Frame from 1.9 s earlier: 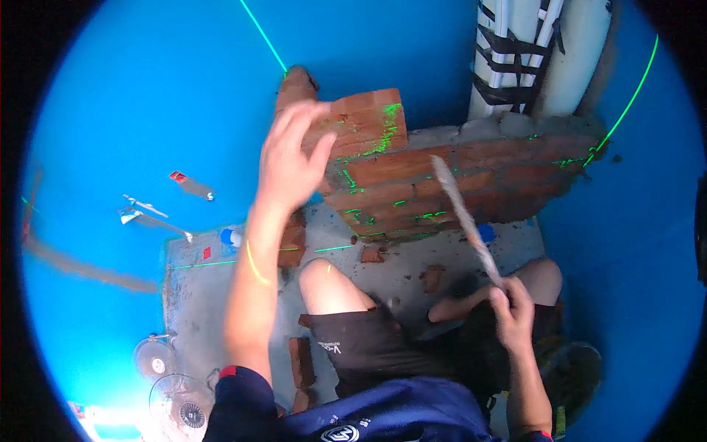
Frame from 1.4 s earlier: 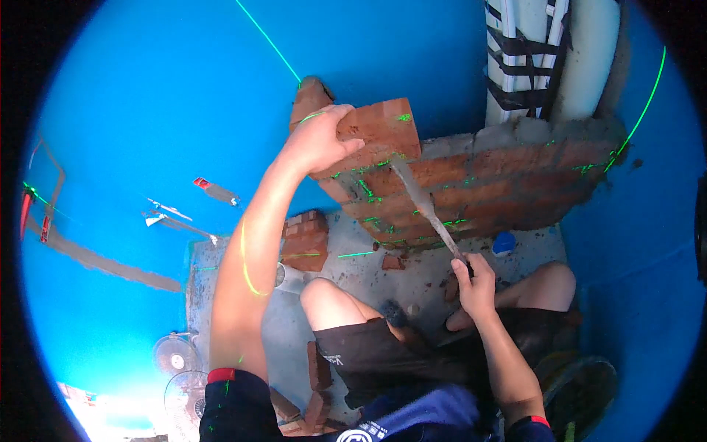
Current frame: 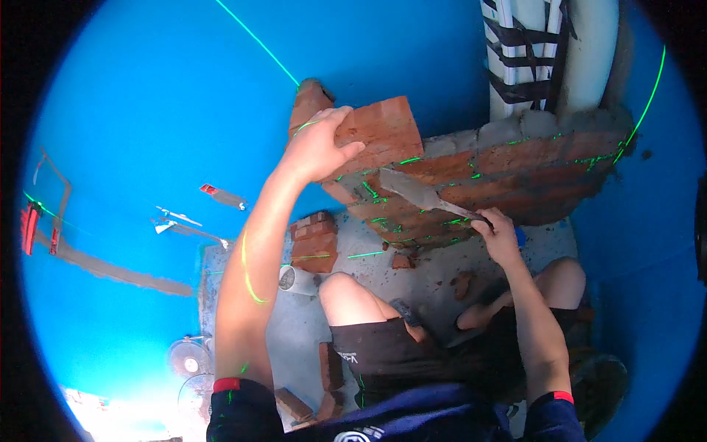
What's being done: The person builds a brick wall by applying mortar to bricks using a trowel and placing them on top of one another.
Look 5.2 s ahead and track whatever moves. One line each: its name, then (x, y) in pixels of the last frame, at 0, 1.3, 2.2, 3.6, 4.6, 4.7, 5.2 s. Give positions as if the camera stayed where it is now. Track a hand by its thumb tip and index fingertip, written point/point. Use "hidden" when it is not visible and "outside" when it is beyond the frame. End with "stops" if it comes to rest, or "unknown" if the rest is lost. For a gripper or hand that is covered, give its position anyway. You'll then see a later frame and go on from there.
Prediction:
steel brick trowel: (433, 201) (462, 175) (479, 169) hidden (511, 197) (531, 191) (686, 309)
red brick with pale patches on its edge: hidden hidden hidden (378, 436) (363, 414) (343, 400) (262, 309)
left hand: (360, 144)/(347, 107) (323, 336)/(313, 331) (351, 346)/(346, 342) (332, 405)/(339, 412) (365, 410)/(373, 407) (333, 405)/(347, 398) (251, 309)/(261, 291)
right hand: (473, 222)/(478, 214) (515, 180)/(520, 169) (529, 169)/(534, 154) (551, 217)/(546, 221) (529, 257)/(533, 267) (545, 255)/(542, 269) (672, 365)/(654, 381)

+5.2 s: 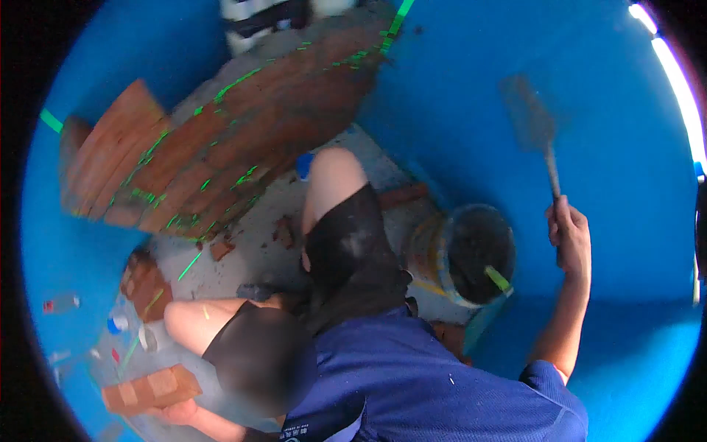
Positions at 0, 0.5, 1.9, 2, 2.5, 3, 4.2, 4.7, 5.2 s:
steel brick trowel: (546, 149) hidden (397, 207) (354, 211) (306, 229) (345, 201) (474, 189) (482, 274) (481, 325)
red brick with pale patches on its edge: (151, 390) (158, 296) (241, 241) (238, 246) (235, 245) (241, 255) (247, 67) (299, 28) (268, 22)
left hand: (145, 398)/(139, 373) (126, 314)/(145, 271) (231, 259)/(250, 238) (228, 264)/(247, 244) (233, 257)/(248, 242) (231, 261)/(247, 249) (213, 74)/(209, 62) (302, 29)/(298, 10) (270, 39)/(258, 6)
right hand: (562, 197)/(549, 219) (479, 255)/(481, 251) (427, 289)/(411, 270) (398, 280)/(387, 264) (364, 261)/(351, 244) (417, 223)/(397, 207) (483, 257)/(469, 252) (463, 366)/(469, 356) (466, 376)/(470, 376)

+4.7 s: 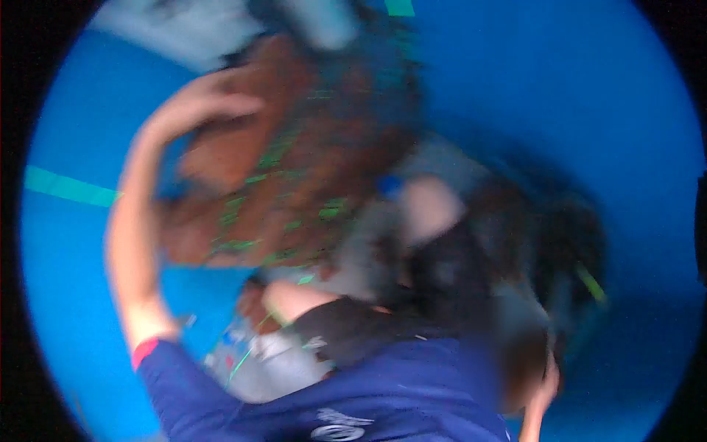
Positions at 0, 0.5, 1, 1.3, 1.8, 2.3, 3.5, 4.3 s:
steel brick trowel: (542, 263) (558, 317) (554, 275) (553, 253) (502, 141) (350, 85) (252, 82) (239, 89)
red brick with pale patches on its edge: (245, 116) (237, 117) (232, 132) (232, 135) stops
left hand: (257, 106)/(259, 79) (246, 119)/(231, 91) (241, 137)/(226, 110) (240, 140)/(226, 115) (226, 154)/(217, 130) (219, 160)/(215, 123) (222, 156)/(221, 121) (222, 156)/(224, 123)
right hand: (537, 364)/(545, 352) (538, 375)/(544, 374) (542, 330)/(549, 325) (540, 312)/(549, 303) (522, 238)/(510, 222) (409, 120)/(385, 127) (330, 90)/(308, 70) (315, 91)/(298, 72)

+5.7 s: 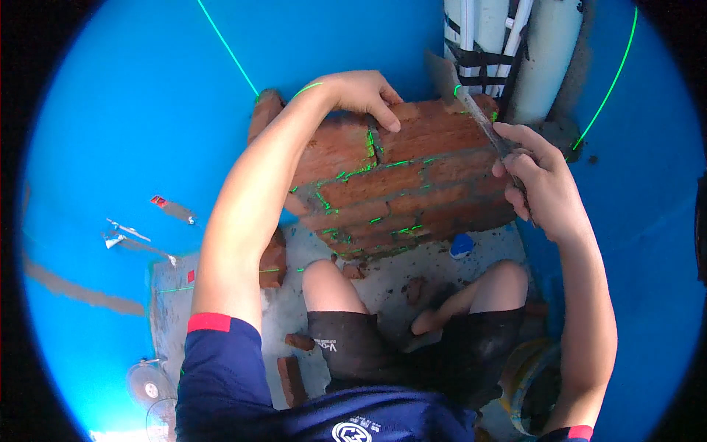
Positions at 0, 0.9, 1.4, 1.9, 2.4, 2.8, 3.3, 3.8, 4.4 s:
steel brick trowel: (466, 102) (538, 130) (560, 147) (486, 200) (469, 196) (463, 195) (445, 200) (404, 211) (358, 223)
left hand: (397, 130)/(400, 110) (427, 125)/(426, 99) (422, 124)/(430, 104) (414, 128)/(425, 103) (414, 130)/(424, 101) (413, 129)/(425, 104) (415, 130)/(424, 105) (415, 131)/(424, 107) (420, 134)/(425, 108)
right hand: (516, 159)/(502, 130) (593, 210)/(576, 175) (554, 252)/(545, 233) (457, 236)/(449, 251) (435, 222)/(433, 241) (428, 222)/(426, 238) (411, 225)/(408, 241) (374, 237)/(371, 255) (336, 260)/(339, 270)

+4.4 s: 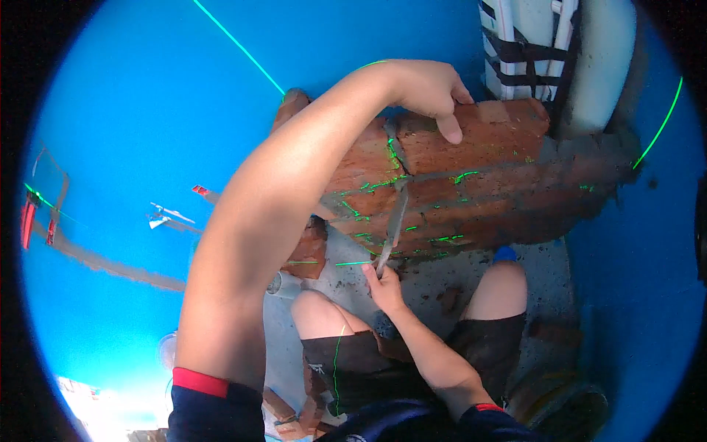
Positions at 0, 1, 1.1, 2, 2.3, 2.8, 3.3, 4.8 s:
steel brick trowel: (393, 230) (423, 218) (426, 226) (455, 234) (447, 236) (441, 223) (442, 205) (423, 213)
left hand: (451, 145)/(462, 111) (285, 351)/(283, 348) (285, 347)/(283, 344) (284, 315)/(281, 310) (301, 191)/(290, 163) (362, 155)/(353, 117) (364, 153)/(353, 116) (353, 160)/(345, 121)
right hand: (364, 266)/(368, 276) (414, 243)/(424, 245) (419, 252)/(428, 254) (449, 269)/(459, 269) (438, 267)/(448, 281) (433, 255)/(444, 268) (437, 249)/(451, 256) (409, 237)/(418, 238)

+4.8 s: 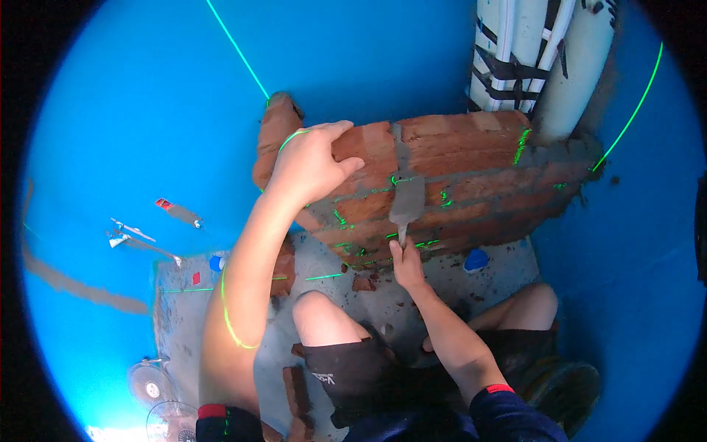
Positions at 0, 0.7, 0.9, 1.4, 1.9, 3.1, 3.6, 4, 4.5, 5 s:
steel brick trowel: (404, 218) (453, 256) (487, 257) (501, 261) (597, 373) hidden (536, 409) (567, 409) (569, 404) (557, 357)
red brick: hidden (574, 332) (574, 332) (574, 332) (574, 332) (529, 325) (547, 305) (590, 324) (558, 331) (547, 314)
left hand: (356, 162)/(347, 124) (482, 141)/(465, 108) (476, 134)/(459, 111) (485, 149)/(484, 120) (424, 256)/(421, 258) (513, 336)/(510, 331) (533, 298)/(529, 300) (573, 291)/(570, 301) (541, 302)/(550, 313) (528, 297)/(537, 309)
right hand: (393, 241)/(399, 242) (433, 297)/(425, 303) (463, 300)/(453, 306) (477, 302)/(460, 318) (576, 398)/(566, 402) outside (530, 431)/(518, 439) (550, 441)/outside outside (536, 404)/(546, 396)

